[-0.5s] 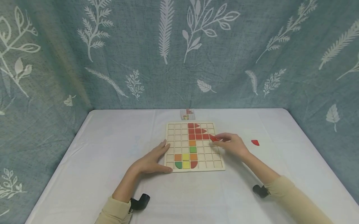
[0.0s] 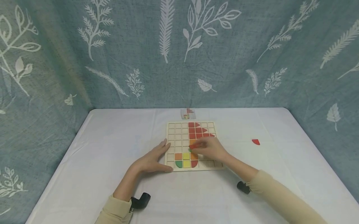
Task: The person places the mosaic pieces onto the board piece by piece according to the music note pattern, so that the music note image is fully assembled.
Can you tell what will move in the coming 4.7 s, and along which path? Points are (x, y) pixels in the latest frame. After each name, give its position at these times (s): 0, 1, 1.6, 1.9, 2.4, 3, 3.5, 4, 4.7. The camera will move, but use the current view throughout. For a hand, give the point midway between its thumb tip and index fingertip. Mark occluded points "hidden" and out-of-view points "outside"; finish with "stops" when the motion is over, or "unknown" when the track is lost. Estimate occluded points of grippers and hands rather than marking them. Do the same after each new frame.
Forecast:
red quarter-circle mosaic piece: (193, 147) (186, 150) (186, 150) (186, 150) (186, 150) (186, 150) (186, 150) hidden hidden
red quarter-circle mosaic piece: (256, 142) (256, 142) (256, 142) (256, 143) (254, 144) (247, 143) (214, 144) (181, 152) (179, 152)
right hand: (184, 147) (187, 147) (238, 141) (249, 141) (245, 142) (239, 142) (206, 144) (174, 150) (173, 149)

